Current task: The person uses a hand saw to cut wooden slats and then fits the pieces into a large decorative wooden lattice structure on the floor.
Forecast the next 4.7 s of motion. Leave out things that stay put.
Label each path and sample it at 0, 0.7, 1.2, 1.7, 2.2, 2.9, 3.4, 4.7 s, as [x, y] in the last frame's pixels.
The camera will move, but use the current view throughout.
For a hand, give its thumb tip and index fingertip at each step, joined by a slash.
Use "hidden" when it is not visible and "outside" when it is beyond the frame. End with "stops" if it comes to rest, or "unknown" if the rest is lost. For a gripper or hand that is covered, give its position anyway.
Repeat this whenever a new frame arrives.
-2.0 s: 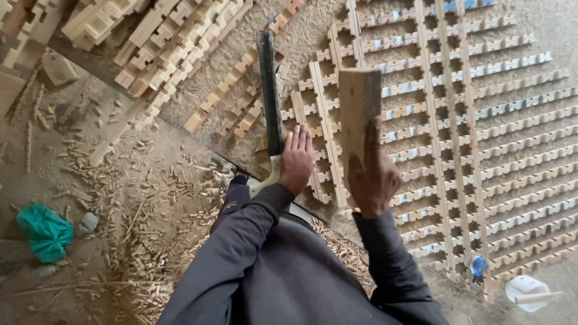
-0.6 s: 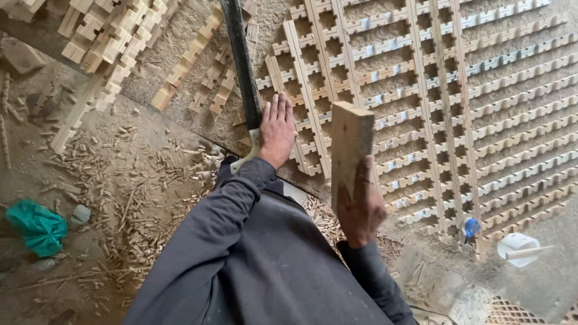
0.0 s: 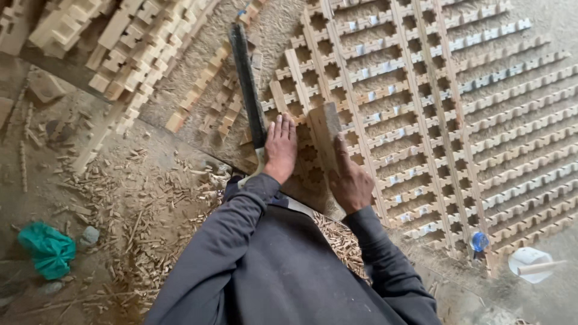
rectangular wooden block: [327, 144] [313, 82] [331, 129] [339, 135] stops
hand saw with white handle: [251, 101] [251, 101] [251, 101] [251, 101] [253, 106] [338, 148] [511, 305] [387, 215]
long notched wooden slat: hidden hidden hidden hidden outside outside [329, 43] [326, 50]
left hand: [295, 147]/[290, 121] [298, 152]/[293, 122] [294, 141]/[293, 123] [206, 112]/[193, 104] [157, 75]/[150, 69] [200, 99]/[197, 85] [355, 151]/[344, 155] [336, 184]/[356, 180]
right hand: [331, 170]/[338, 135] [326, 116]/[328, 72] [332, 136]/[351, 102] [268, 167]/[282, 158] [258, 167]/[276, 162] [334, 230]/[350, 212] outside [344, 253]/[347, 236]

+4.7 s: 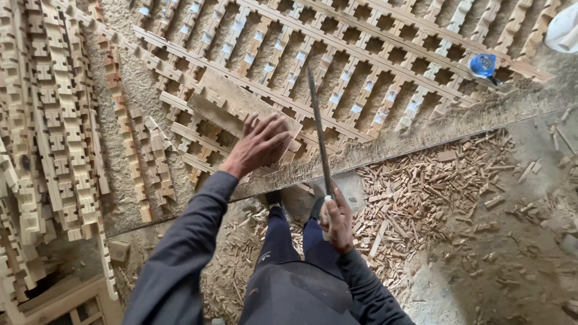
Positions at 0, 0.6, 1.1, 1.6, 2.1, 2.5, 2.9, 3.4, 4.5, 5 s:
hand saw with white handle: [321, 140] [333, 146] [272, 145] [264, 142] [286, 171] [255, 121] [258, 118] [300, 202] [313, 181] [222, 123]
long notched wooden slat: [167, 70] [130, 171] [200, 275] hidden hidden hidden hidden hidden [256, 206] [171, 254]
left hand: [282, 151]/[290, 133] [285, 142]/[276, 136] [276, 163]/[266, 164] [271, 158]/[275, 168] [271, 155]/[276, 166] [264, 154]/[271, 155] [264, 151]/[271, 160] [264, 154]/[271, 165] [261, 162]/[267, 175] [181, 294]/[162, 269]
right hand: [330, 200]/[328, 183] [338, 208]/[338, 187] [286, 195]/[284, 175] [286, 193]/[282, 175] [304, 222]/[300, 201] [283, 175]/[280, 156] [286, 180]/[283, 161] [332, 257]/[326, 238] [341, 247]/[338, 225] [258, 140]/[248, 137]

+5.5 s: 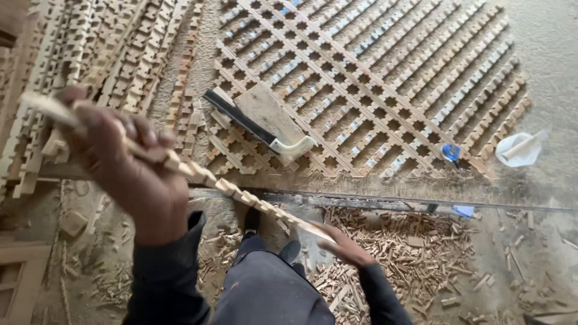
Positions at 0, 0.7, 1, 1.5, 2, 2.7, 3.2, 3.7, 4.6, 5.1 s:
rectangular wooden block: [271, 117] [271, 117] [271, 117] [271, 117] [271, 117] [271, 117] [271, 117] [271, 117] [269, 121] [392, 92]
hand saw with white handle: [253, 129] [253, 129] [253, 129] [253, 129] [253, 129] [253, 129] [253, 129] [252, 128] [245, 143] [248, 134]
long notched wooden slat: [203, 176] [286, 100] [294, 83] [294, 74] [307, 71] [352, 92] [352, 96] [350, 100] [343, 74] [343, 74]
left hand: [94, 115]/[89, 97] [175, 92]/[137, 103] [173, 133]/[149, 139] [171, 145]/[152, 148] [235, 168]/[217, 173] [289, 167]/[271, 164] [309, 162]/[291, 159] [305, 144]/[282, 137] [279, 161]/[253, 152] [300, 143]/[281, 129]
right hand: [316, 242]/[310, 222] [374, 195]/[380, 196] [349, 138]/[358, 135] [345, 127]/[354, 122] [345, 129]/[355, 122] [407, 181]/[412, 170] [402, 176]/[402, 173] [403, 176]/[404, 179] [284, 145]/[294, 139] [401, 130]/[399, 100]

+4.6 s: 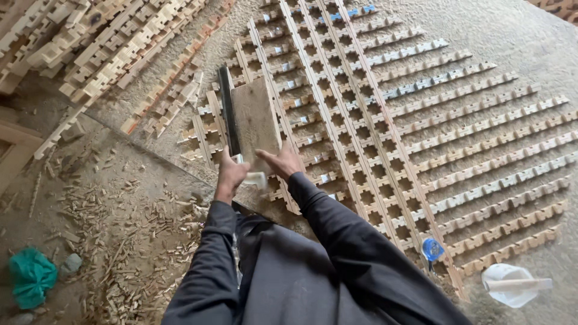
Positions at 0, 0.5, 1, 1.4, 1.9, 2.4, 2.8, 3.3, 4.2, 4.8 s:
rectangular wooden block: [256, 122] [382, 159] [405, 226] [408, 239] [381, 238] [382, 222] [356, 182] [349, 109] [318, 74] [299, 31]
left hand: [246, 168]/[228, 145] [272, 161]/[258, 138] [344, 191]/[354, 171] [343, 199]/[356, 172] [339, 193]/[354, 173] [338, 187]/[354, 166] [295, 158]/[285, 129] [298, 166]/[283, 133] [288, 148]/[284, 132] [300, 164]/[283, 132]
right hand: [256, 155]/[275, 152] [370, 206]/[389, 170] [403, 277]/[428, 264] [406, 289]/[426, 272] [389, 279]/[395, 255] [395, 266]/[405, 243] [364, 216]/[365, 182] [347, 155]/[355, 127] [322, 114]/[329, 77] [308, 64]/[307, 34]

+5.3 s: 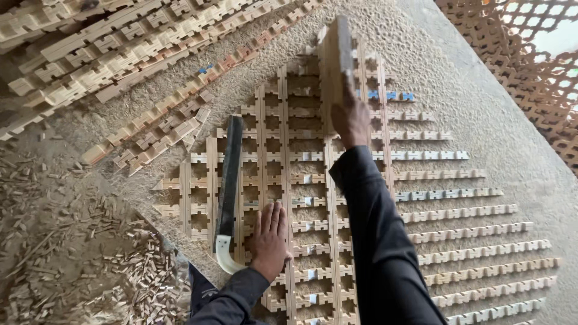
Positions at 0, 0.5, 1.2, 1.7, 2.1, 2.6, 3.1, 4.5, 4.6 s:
rectangular wooden block: [336, 74] [364, 33] [335, 60] [359, 29] [350, 48] [346, 60] [337, 71] [363, 49] [338, 68]
left hand: [294, 257]/[285, 209] [296, 255]/[285, 207] [294, 257]/[285, 210] [297, 256]/[285, 210] [298, 257]/[286, 209] [291, 246]/[286, 209] [309, 191]/[295, 167] [301, 57]/[312, 51] [302, 58]/[312, 51]
right hand: [345, 97]/[358, 63] [354, 77]/[370, 45] [346, 90]/[349, 54] [351, 88]/[362, 53] [357, 93]/[365, 63] [355, 99]/[360, 67] [343, 107]/[348, 74] [358, 102]/[373, 77] [343, 110]/[349, 84]

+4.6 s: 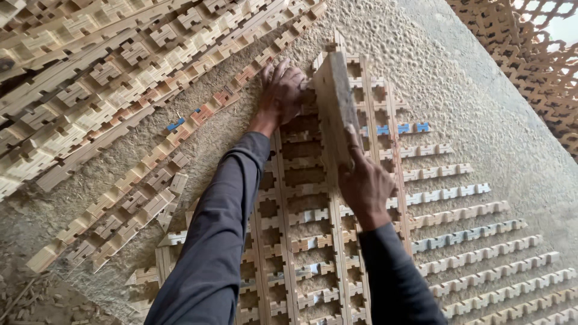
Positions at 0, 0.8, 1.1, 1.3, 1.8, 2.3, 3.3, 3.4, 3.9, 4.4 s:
rectangular wooden block: [336, 113] [340, 118] [386, 57] [432, 33] [400, 38] [389, 48] [361, 43] [388, 37] [368, 46] [360, 51]
left hand: [291, 92]/[302, 81] [294, 82]/[303, 78] [294, 85]/[303, 79] [292, 87]/[303, 79] [291, 85]/[300, 77] [293, 85]/[300, 76] [303, 85]/[298, 86] [288, 88]/[300, 78] [290, 85]/[300, 77] [302, 82]/[300, 76]
right hand: [345, 163]/[351, 134] [335, 138]/[357, 123] [365, 77]/[393, 79] [381, 49]/[442, 40] [355, 54]/[395, 38] [345, 67]/[384, 54] [343, 61]/[372, 45] [352, 53]/[386, 37] [344, 61]/[378, 46] [338, 74]/[362, 58]

